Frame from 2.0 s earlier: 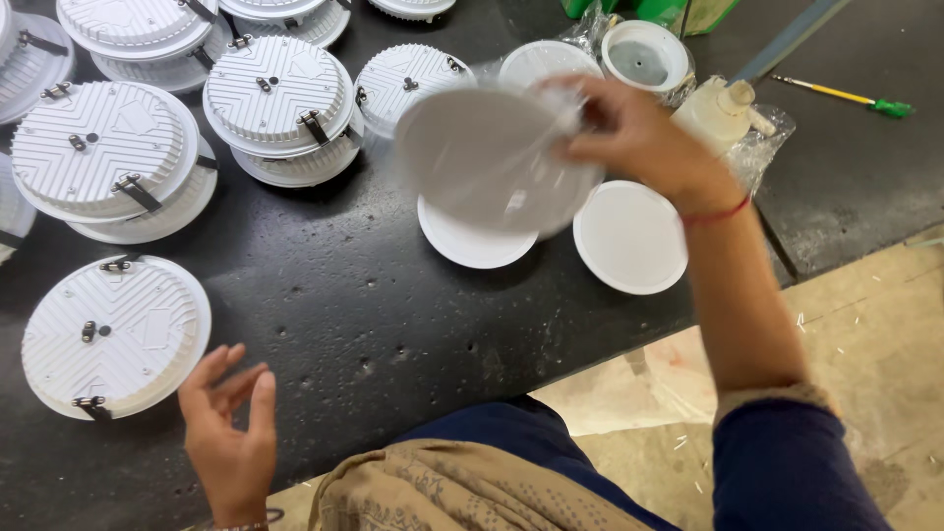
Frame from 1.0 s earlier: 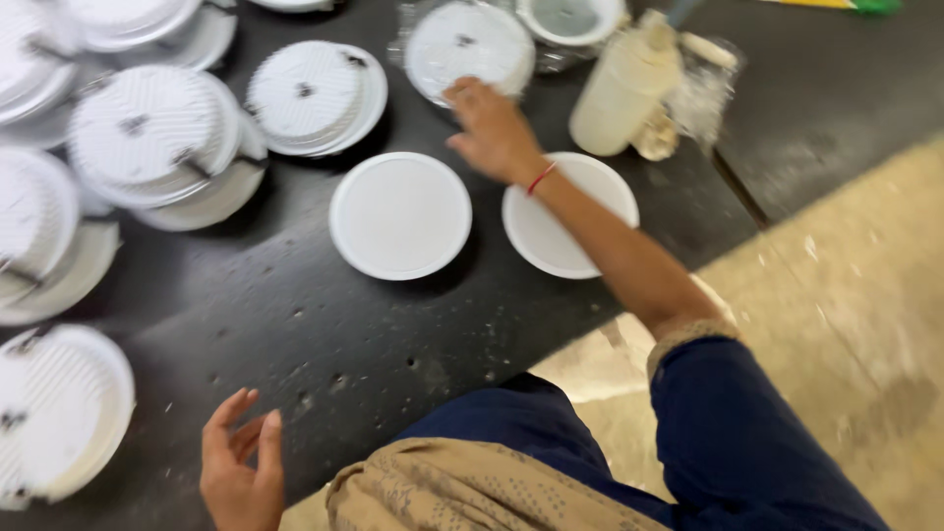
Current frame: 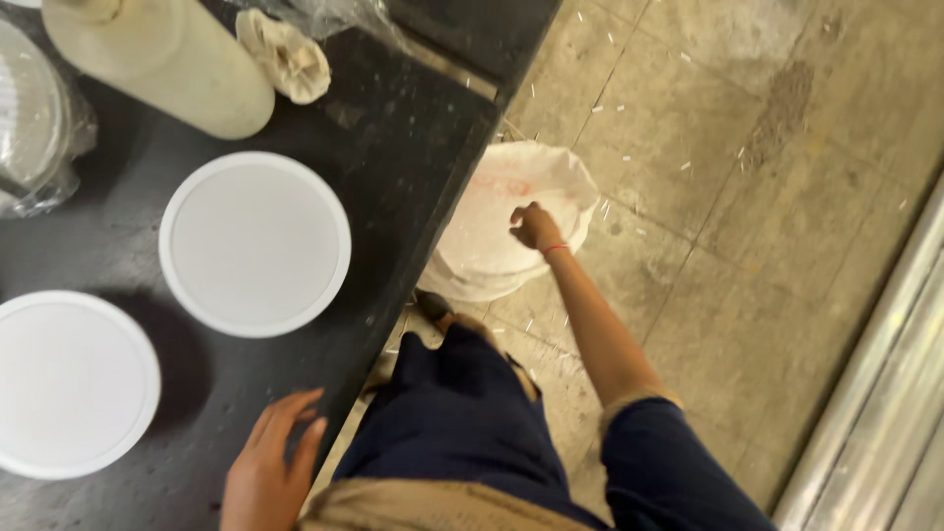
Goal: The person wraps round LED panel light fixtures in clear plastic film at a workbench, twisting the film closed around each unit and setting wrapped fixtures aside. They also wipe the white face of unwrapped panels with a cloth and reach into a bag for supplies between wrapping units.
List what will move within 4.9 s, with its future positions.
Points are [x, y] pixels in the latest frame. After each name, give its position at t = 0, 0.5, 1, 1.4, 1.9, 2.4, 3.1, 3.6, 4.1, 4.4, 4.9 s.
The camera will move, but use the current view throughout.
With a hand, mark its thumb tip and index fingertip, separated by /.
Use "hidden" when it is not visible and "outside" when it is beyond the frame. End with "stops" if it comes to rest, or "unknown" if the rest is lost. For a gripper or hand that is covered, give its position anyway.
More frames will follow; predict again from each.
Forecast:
clear plastic bag: hidden hidden [644, 73] [426, 220] [109, 488] outside outside [166, 520] outside outside outside
left hand: [316, 425]/[311, 396] [339, 476]/[322, 459] [351, 393]/[340, 366] [323, 319]/[335, 259] outside outside [181, 523]/[134, 514] outside outside outside [205, 488]/[89, 522]
right hand: [507, 228]/[509, 219] [497, 230]/[486, 195] [693, 96]/[696, 80] [454, 143]/[449, 131] [50, 412]/[33, 375] [56, 497]/[63, 470] [195, 469]/[168, 462] outside [207, 509]/[111, 480] [228, 503]/[141, 471] [215, 311]/[135, 329]

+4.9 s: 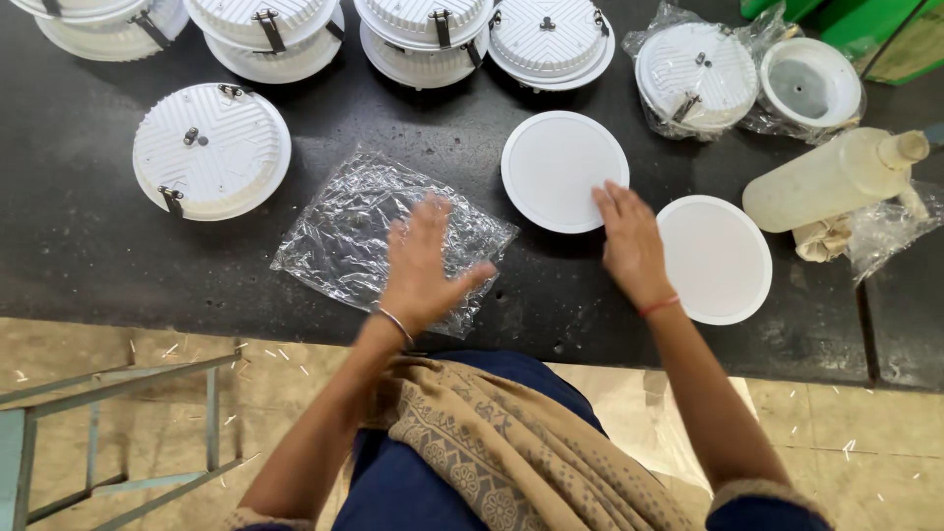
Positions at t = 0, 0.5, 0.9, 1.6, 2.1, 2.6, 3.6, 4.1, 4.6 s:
round white LED panel light: [565, 171] [578, 160] [567, 270] [508, 275] [445, 230] [429, 219] [482, 294] [497, 302] [487, 302]
clear plastic bag: [386, 239] [385, 234] [390, 227] [396, 224] [434, 223] [439, 232] [501, 254] [517, 277] [529, 288]
left hand: [482, 270]/[437, 201] [463, 251]/[461, 213] [483, 231]/[477, 203] [525, 259]/[522, 225] [533, 261]/[534, 228] [401, 295]/[409, 230] [461, 260]/[459, 248] [489, 249]/[484, 231] [494, 243]/[490, 232]
right hand: [616, 231]/[595, 188] [638, 162]/[633, 154] [639, 237]/[622, 241] [577, 247]/[562, 248] [517, 235]/[505, 223] [491, 220]/[485, 204] [533, 246]/[512, 240] [523, 272]/[508, 257] [527, 279]/[518, 270]

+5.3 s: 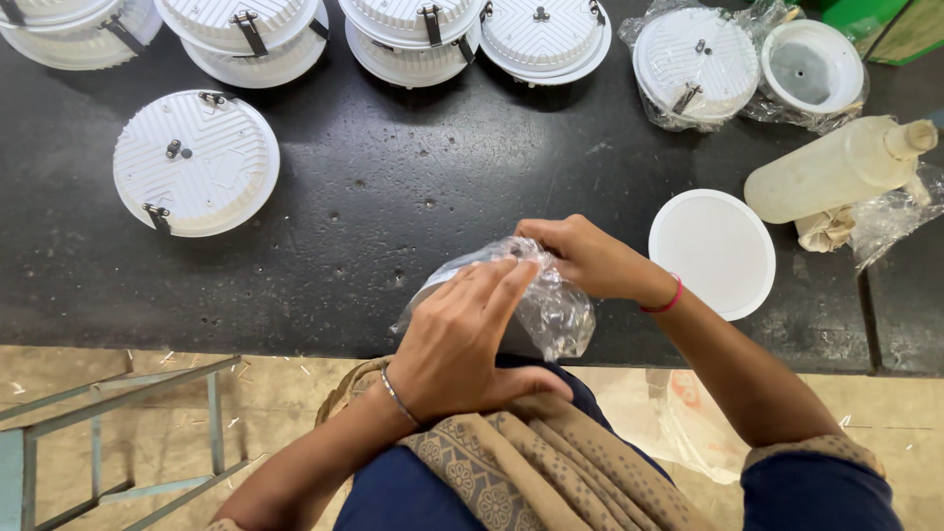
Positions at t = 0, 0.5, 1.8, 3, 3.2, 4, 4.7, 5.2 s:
round white LED panel light: [501, 302] [505, 310] [500, 304] [729, 37] [715, 40] [710, 49] stops
round white LED panel light: [711, 254] [711, 254] [711, 254] [711, 254] [711, 254] [640, 236] [563, 211] [563, 211]
clear plastic bag: [524, 298] [524, 303] [509, 301] [728, 41] [714, 43] stops
left hand: [567, 388]/[526, 262] [512, 274]/[510, 274] [451, 268]/[475, 260] [311, 275]/[293, 257] [312, 274]/[297, 253] [434, 260]/[433, 238] [587, 324]/[593, 304] unknown
right hand: [529, 264]/[514, 249] [519, 259]/[522, 254] [499, 269]/[484, 245] [796, 32]/[778, 31] [774, 41]/[763, 52] [673, 263]/[684, 252] [746, 405]/[736, 397] [629, 365]/[637, 366]

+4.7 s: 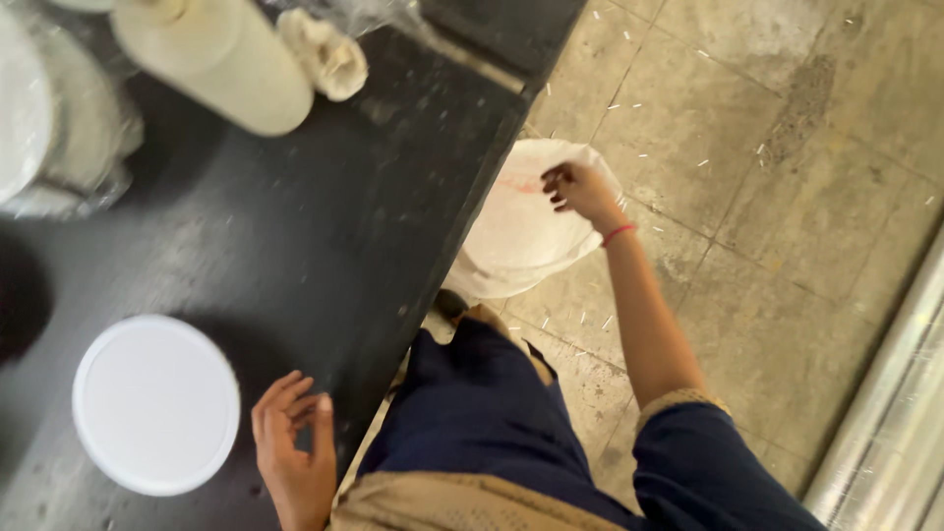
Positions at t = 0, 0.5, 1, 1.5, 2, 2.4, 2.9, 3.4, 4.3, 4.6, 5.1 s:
clear plastic bag: hidden hidden hidden [551, 139] [115, 509] outside outside [181, 522] outside outside outside
right hand: [544, 178]/[535, 179] [481, 229]/[489, 215] [546, 189]/[551, 184] [643, 99]/[656, 79] [103, 350]/[97, 332] outside/[84, 508] [235, 505]/[118, 453] [192, 513]/[160, 497] outside [272, 529]/outside [295, 510]/outside

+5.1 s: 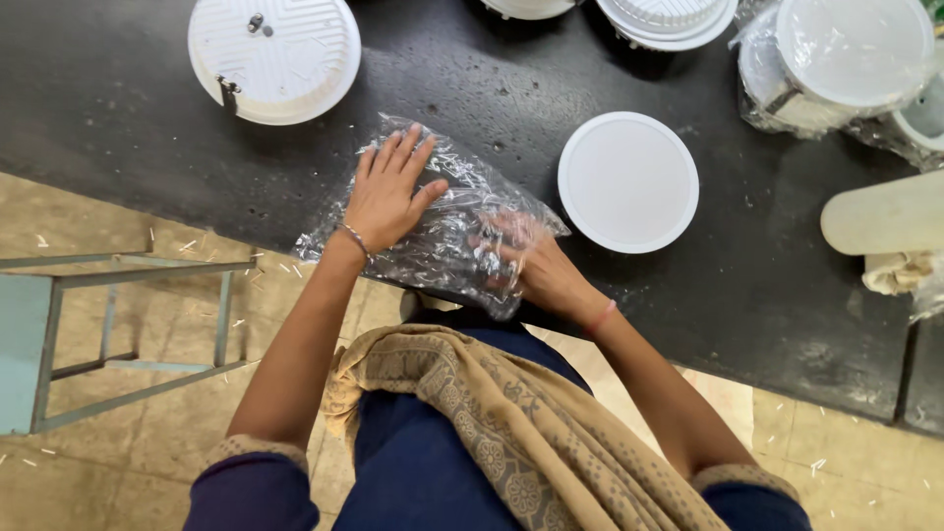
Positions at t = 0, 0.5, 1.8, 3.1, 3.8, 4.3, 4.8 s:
round white LED panel light: [628, 181] [628, 181] [603, 288] [543, 199] [525, 153] [538, 150] [535, 257]
clear plastic bag: [440, 218] [431, 213] [470, 198] [516, 159] [531, 176] [551, 176] [570, 206]
left hand: [441, 182]/[428, 135] [521, 254]/[487, 186] [584, 220]/[571, 192] [595, 252]/[607, 210] [462, 204]/[515, 158] [535, 188]/[551, 153] [520, 215]/[519, 196]
right hand: [494, 288]/[478, 242] [634, 270]/[626, 231] [688, 268]/[665, 269] [599, 235]/[591, 225] [576, 192]/[577, 171] [616, 205]/[607, 176] [614, 230]/[589, 216]

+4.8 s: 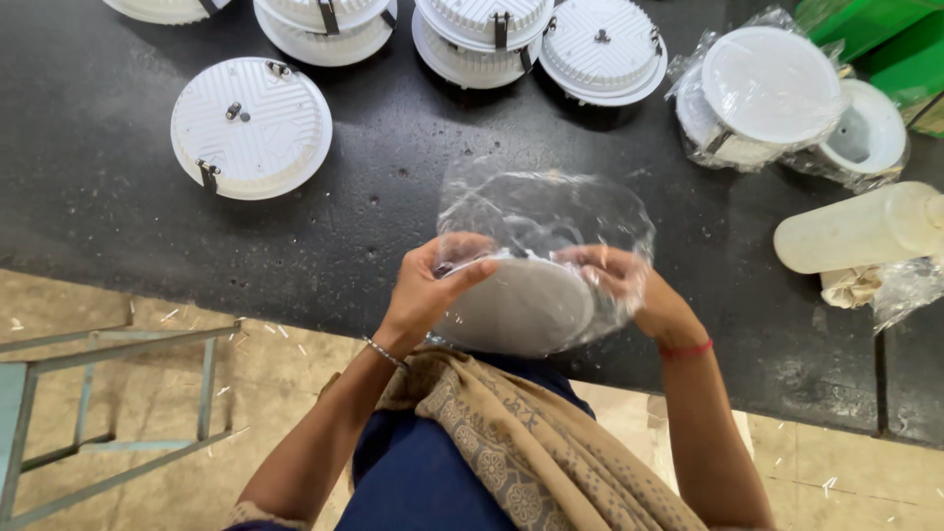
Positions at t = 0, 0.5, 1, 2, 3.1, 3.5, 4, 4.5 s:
round white LED panel light: [510, 304] [526, 325] [521, 324] [528, 318] [542, 319] [541, 320] [535, 317] [555, 317]
clear plastic bag: [538, 254] [560, 300] [563, 302] [552, 291] [568, 302] [558, 304] [544, 314] [566, 315]
left hand: [492, 266]/[490, 248] [534, 264]/[513, 253] [530, 253]/[522, 231] [526, 276]/[544, 243] [594, 314]/[587, 238] [565, 279]/[562, 256] [538, 270]/[555, 272] [559, 295]/[564, 269]
right hand: [582, 272]/[558, 261] [564, 300]/[530, 261] [557, 304]/[521, 260] [567, 287]/[541, 263] [565, 290]/[549, 265] [566, 282]/[557, 261] [567, 279]/[555, 268] [577, 277]/[555, 261]

